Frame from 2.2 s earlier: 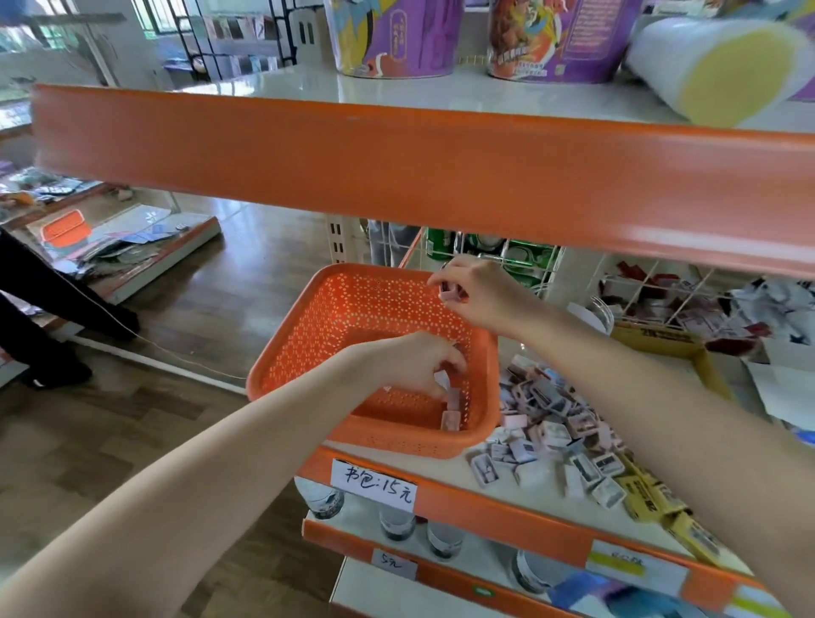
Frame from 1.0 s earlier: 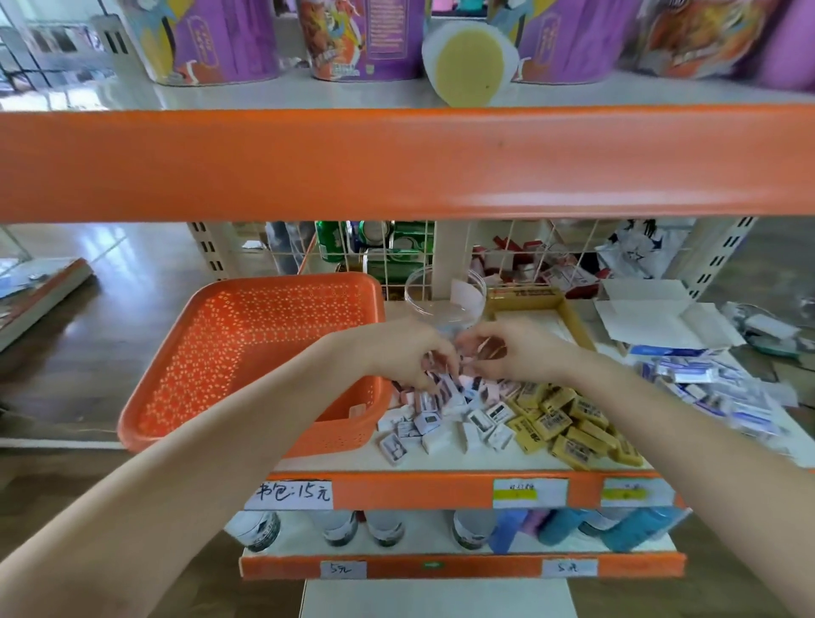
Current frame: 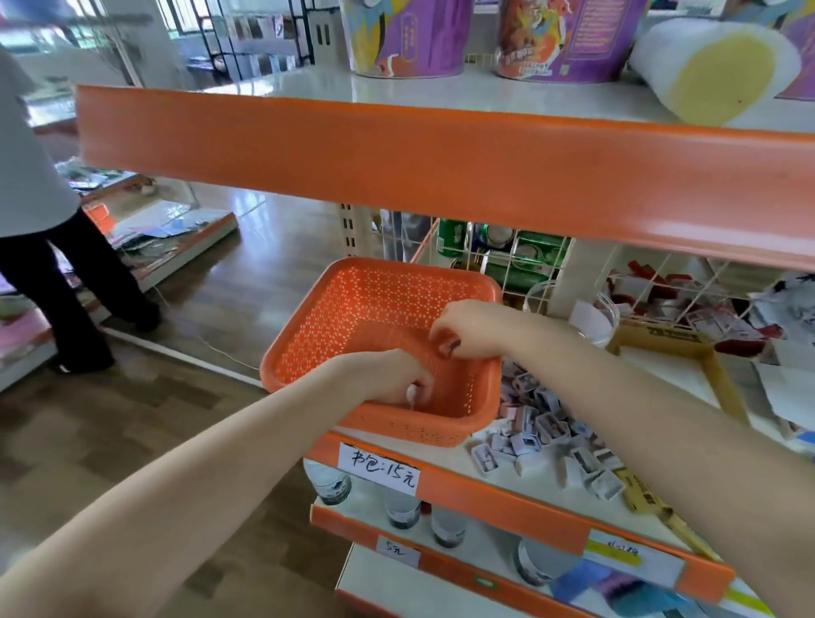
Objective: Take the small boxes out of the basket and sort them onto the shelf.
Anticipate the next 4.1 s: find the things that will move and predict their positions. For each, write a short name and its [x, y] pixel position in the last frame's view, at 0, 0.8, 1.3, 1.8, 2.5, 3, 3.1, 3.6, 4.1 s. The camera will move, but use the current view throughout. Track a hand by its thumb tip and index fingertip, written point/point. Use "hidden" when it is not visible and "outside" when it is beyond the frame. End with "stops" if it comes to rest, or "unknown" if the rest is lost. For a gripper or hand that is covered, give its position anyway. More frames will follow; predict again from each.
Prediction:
small white box: [414, 394] [400, 317] [517, 320] [564, 380] hidden hidden hidden hidden hidden
small white and blue box: hidden hidden [588, 300] outside outside hidden hidden hidden hidden
left hand: [408, 393]/[419, 399] [410, 329]/[408, 302] [508, 328]/[529, 307] [552, 391]/[578, 379] [751, 520]/[779, 473] [761, 515]/[791, 479] [766, 519]/[795, 484] [780, 519]/[800, 477] [769, 491]/[801, 463]
right hand: [447, 347]/[425, 336] [451, 355]/[439, 350] [578, 316]/[560, 291] [814, 419]/[807, 391] outside outside outside outside outside

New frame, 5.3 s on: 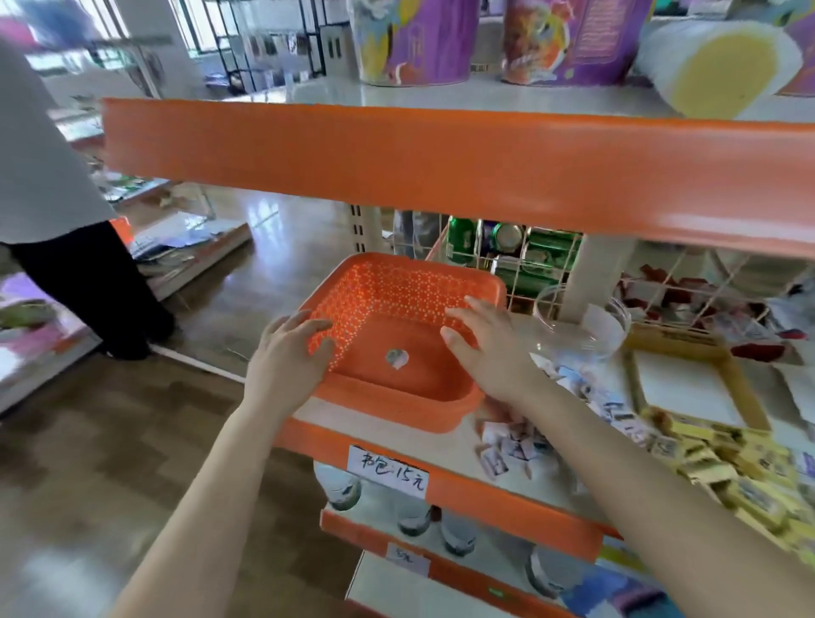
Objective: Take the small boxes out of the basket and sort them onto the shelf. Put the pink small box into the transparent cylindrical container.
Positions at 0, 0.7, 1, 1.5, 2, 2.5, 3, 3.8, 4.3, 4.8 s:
orange plastic basket: [397, 339] [372, 326] [365, 325] [352, 321] stops
transparent cylindrical container: [579, 327] [579, 327] [579, 327] [579, 329] [546, 320] stops
handful of small pastel boxes: hidden hidden hidden hidden hidden hidden [522, 397] [492, 389] [491, 399] [499, 395]
handful of small pastel boxes: hidden hidden hidden hidden hidden hidden [589, 407] [565, 401] [563, 398] [574, 381]
left hand: [330, 333]/[332, 319] [301, 323]/[311, 313] [361, 285]/[369, 263] [578, 346]/[571, 340] [510, 327]/[519, 338] [557, 424]/[557, 362] [545, 420]/[539, 370] [504, 397]/[511, 379] [515, 412]/[516, 379] [523, 405]/[529, 382]
right hand: [444, 326]/[445, 305] [415, 308]/[413, 298] [499, 290]/[492, 275] [630, 373]/[626, 336] [586, 374]/[572, 337] [576, 431]/[558, 364] [564, 427]/[554, 368] [552, 419]/[538, 378] [556, 413]/[543, 385] [558, 392]/[547, 369]

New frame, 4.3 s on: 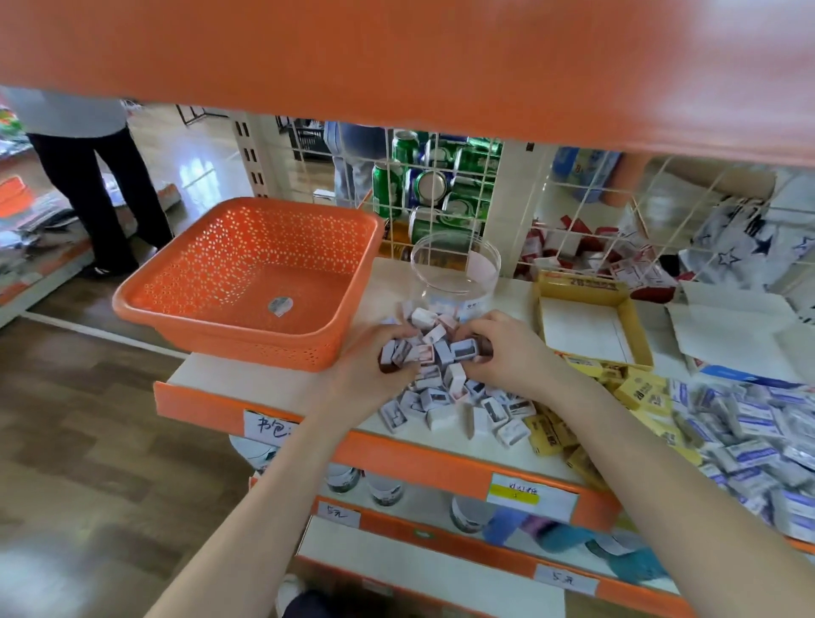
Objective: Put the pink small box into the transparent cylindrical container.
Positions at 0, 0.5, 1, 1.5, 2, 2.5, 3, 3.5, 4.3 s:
handful of small pastel boxes: [395, 353] [401, 348] [418, 319] [439, 244] hidden hidden hidden hidden hidden
handful of small pastel boxes: [467, 348] [475, 330] [478, 319] [486, 235] hidden hidden hidden hidden hidden
handful of small pastel boxes: hidden hidden hidden hidden hidden hidden [474, 327] [471, 343] [475, 346]
left hand: [419, 364]/[420, 332] [426, 357]/[429, 333] [440, 329]/[442, 303] [450, 251]/[455, 244] [441, 249]/[449, 235] [426, 289]/[435, 275] [443, 335]/[427, 303] [424, 351]/[423, 327] [424, 341]/[429, 317]
right hand: [460, 363]/[449, 336] [460, 342]/[451, 320] [463, 335]/[454, 311] [467, 242]/[476, 228] [475, 223]/[474, 226] [466, 296]/[463, 300] [460, 339]/[456, 304] [469, 370]/[440, 311] [467, 368]/[454, 345]

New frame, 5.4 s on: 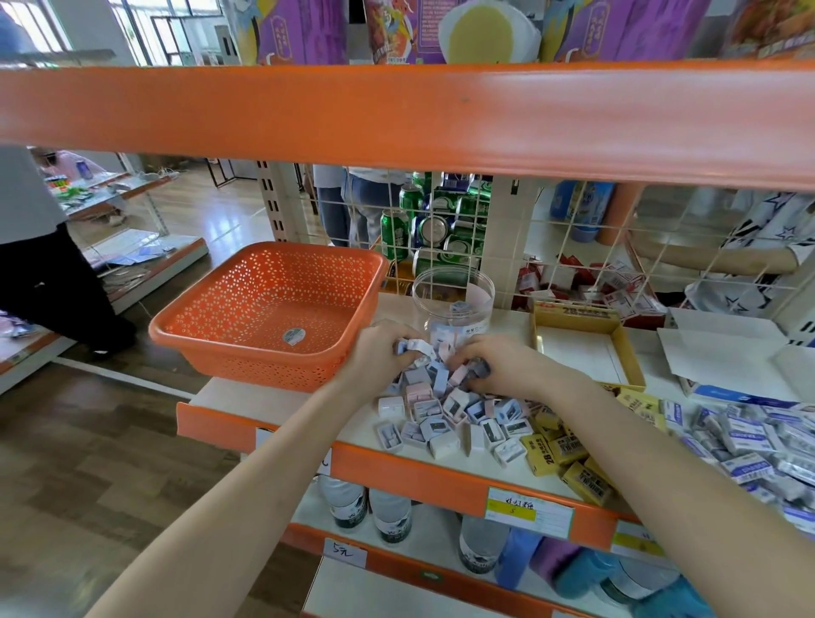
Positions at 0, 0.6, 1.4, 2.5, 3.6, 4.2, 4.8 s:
handful of small pastel boxes: [415, 347] [438, 324] [435, 291] hidden hidden hidden hidden
handful of small pastel boxes: [471, 370] [480, 363] [475, 291] hidden hidden hidden hidden
handful of small pastel boxes: hidden hidden hidden [425, 351] [415, 351] [416, 343] [436, 332]
handful of small pastel boxes: hidden hidden hidden hidden [474, 370] [472, 368] [481, 348]
left hand: [414, 353]/[422, 341] [441, 328]/[435, 315] [440, 272]/[439, 261] [435, 361]/[430, 346] [418, 359]/[423, 343] [419, 345]/[421, 327] [436, 335]/[431, 313]
right hand: [463, 384]/[445, 366] [473, 373]/[467, 366] [472, 273]/[473, 269] [505, 371]/[480, 356] [466, 384]/[454, 367] [465, 386]/[451, 358] [477, 361]/[472, 339]

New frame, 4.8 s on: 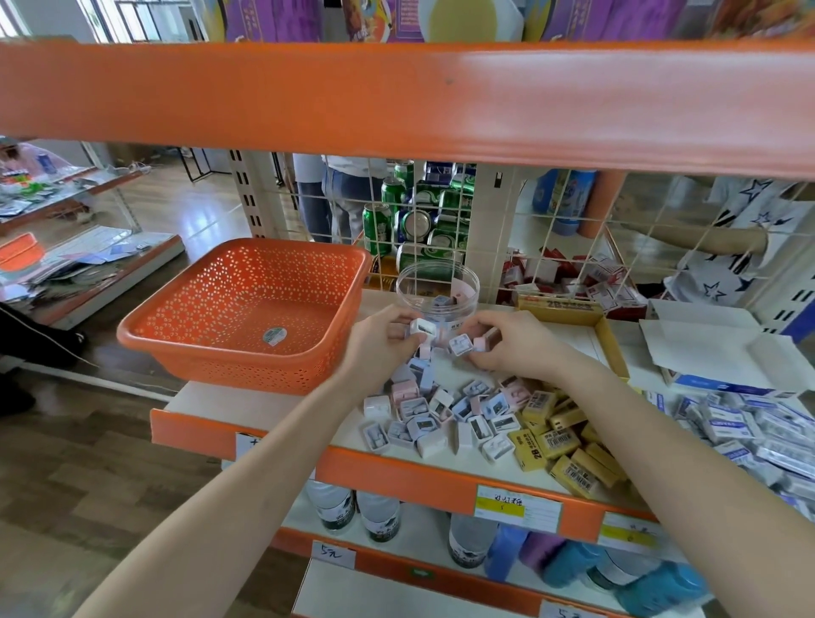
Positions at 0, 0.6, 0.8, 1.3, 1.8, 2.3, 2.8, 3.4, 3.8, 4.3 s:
handful of small pastel boxes: [422, 329] [422, 281] hidden hidden hidden hidden hidden hidden hidden hidden
handful of small pastel boxes: [467, 344] [462, 282] [460, 284] hidden hidden hidden hidden hidden hidden hidden
small pink box: hidden hidden hidden hidden [415, 344] [407, 348] [398, 347] stops
small pale blue box: hidden hidden hidden hidden hidden hidden [438, 362] [445, 369] [453, 364] [455, 360]
left hand: [421, 331]/[416, 310] [420, 272]/[414, 260] [409, 278]/[413, 265] [416, 324]/[423, 312] [425, 348]/[421, 336] [401, 357]/[400, 345] [399, 354]/[403, 341] [414, 357]/[410, 335] [400, 356]/[399, 342] [409, 361]/[393, 330]
right hand: [463, 357]/[458, 335] [453, 272]/[457, 267] [457, 269]/[457, 266] [457, 305]/[447, 305] [441, 368]/[423, 335] [435, 370]/[420, 340] [444, 367]/[426, 343] [451, 374]/[434, 357] [456, 372]/[445, 350] [456, 367]/[449, 343]

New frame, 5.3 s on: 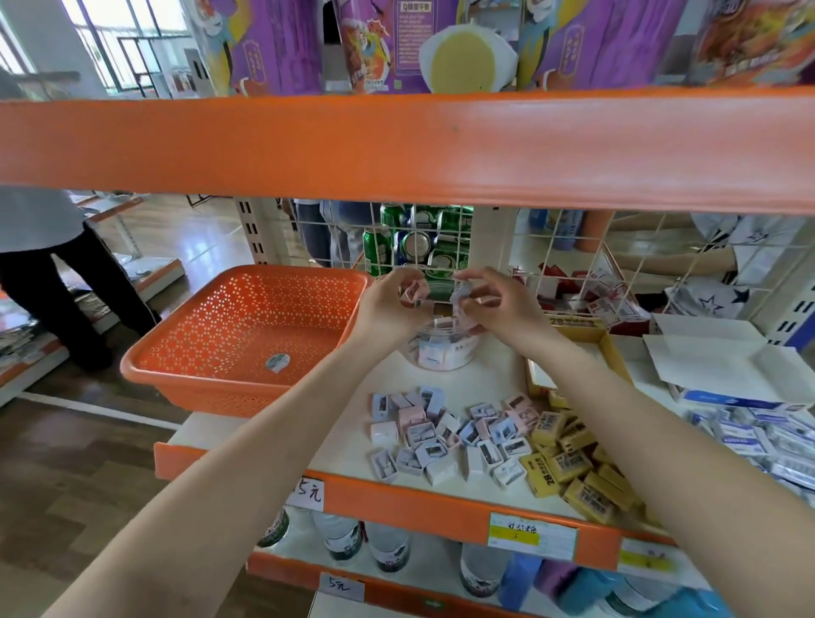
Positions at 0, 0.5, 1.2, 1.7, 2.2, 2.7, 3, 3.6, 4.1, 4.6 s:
small pink box: [414, 292] [425, 316] hidden hidden hidden hidden hidden hidden hidden hidden
small pale blue box: [462, 293] [461, 311] hidden hidden hidden hidden hidden hidden hidden hidden
bunch of small pastel boxes: [410, 423] [410, 423] [432, 431] [420, 405] [428, 389] [400, 391] stops
handful of small pink and white boxes: hidden hidden hidden [490, 449] [490, 449] [489, 448] [447, 429] [456, 425] [466, 426] [474, 416]
small pink box: hidden hidden hidden hidden hidden [508, 411] [478, 397] [487, 405] [504, 395] [511, 386]
left hand: [428, 305]/[422, 274] [423, 299]/[419, 281] [428, 412]/[420, 385] [414, 435]/[400, 369] [424, 392]/[427, 358] [496, 463]/[507, 414] [446, 444]/[460, 407] [459, 440]/[466, 388] [466, 440]/[478, 397] [478, 432]/[490, 407]
right hand: [458, 301]/[454, 278] [466, 299]/[460, 289] [437, 458]/[408, 400] [432, 411]/[423, 363] [533, 388]/[504, 372] [513, 396]/[489, 389] [474, 389]/[459, 373] [479, 422]/[458, 382] [493, 408]/[475, 373] [497, 398]/[483, 369]

